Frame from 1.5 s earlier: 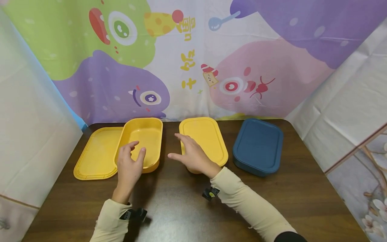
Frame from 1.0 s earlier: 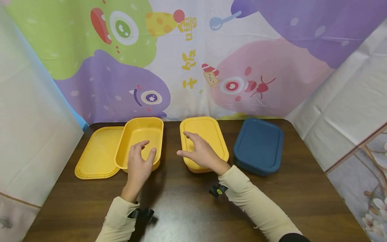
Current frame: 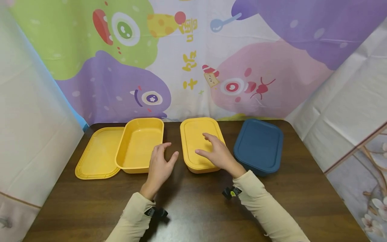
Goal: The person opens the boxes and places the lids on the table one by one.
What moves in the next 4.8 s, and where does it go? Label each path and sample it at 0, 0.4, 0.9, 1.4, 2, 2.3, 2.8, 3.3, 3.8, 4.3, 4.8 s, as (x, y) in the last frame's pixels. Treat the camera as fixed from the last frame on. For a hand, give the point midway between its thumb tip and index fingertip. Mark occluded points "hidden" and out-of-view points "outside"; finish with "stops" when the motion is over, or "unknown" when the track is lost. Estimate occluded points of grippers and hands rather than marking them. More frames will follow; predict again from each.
left hand: (174, 147) (179, 149) (185, 152) (186, 152) (186, 150) (186, 150) (186, 150) (186, 151) (186, 151) (187, 150) (191, 149)
right hand: (197, 141) (202, 142) (208, 141) (214, 143) (217, 144) (220, 145) (218, 149) (217, 152) (215, 155) (215, 156) (219, 155)

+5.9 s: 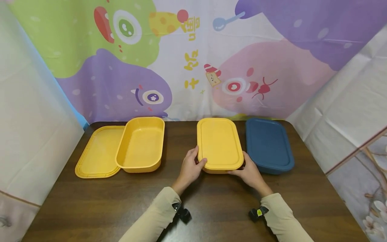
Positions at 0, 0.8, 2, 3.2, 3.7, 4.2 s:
left hand: (199, 150) (200, 150) (223, 163) (222, 166) (222, 165) (222, 163)

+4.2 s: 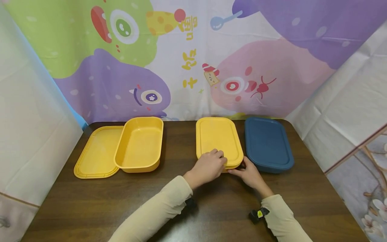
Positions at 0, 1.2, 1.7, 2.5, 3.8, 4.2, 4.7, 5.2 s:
yellow plastic lid: (218, 141) (219, 138) (218, 135) (216, 130) (214, 123) (212, 122) (208, 117) (200, 112)
left hand: (221, 162) (223, 155) (222, 151) (220, 146) (212, 135) (209, 133) (201, 129) (189, 125)

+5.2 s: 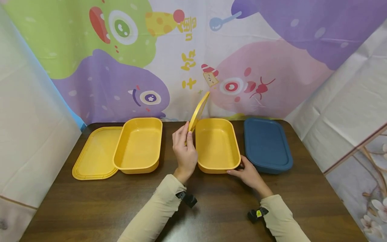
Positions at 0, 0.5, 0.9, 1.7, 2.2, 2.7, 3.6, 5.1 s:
yellow plastic lid: (199, 113) (193, 116) (189, 118) (186, 124) (185, 126) (184, 129) (182, 132) (180, 141)
left hand: (188, 126) (181, 126) (176, 128) (173, 132) (172, 135) (172, 136) (172, 140) (174, 155)

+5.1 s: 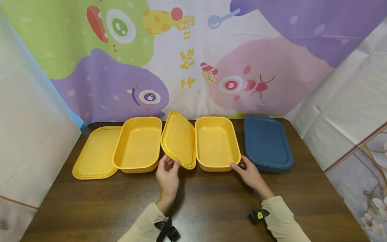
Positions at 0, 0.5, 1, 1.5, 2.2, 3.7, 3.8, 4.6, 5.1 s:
left hand: (174, 154) (176, 158) (179, 163) (178, 165) (180, 166) (190, 162) (192, 160) (199, 155) (198, 154)

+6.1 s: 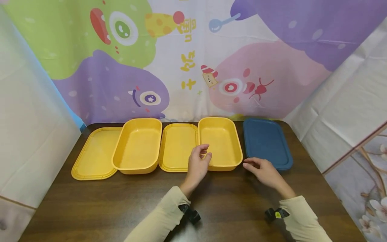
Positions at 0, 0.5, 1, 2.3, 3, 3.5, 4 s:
left hand: (207, 148) (214, 148) (222, 148) (247, 155) (249, 158) (249, 160) (249, 161)
right hand: (239, 160) (242, 157) (247, 152) (268, 148) (279, 150) (282, 153) (281, 155)

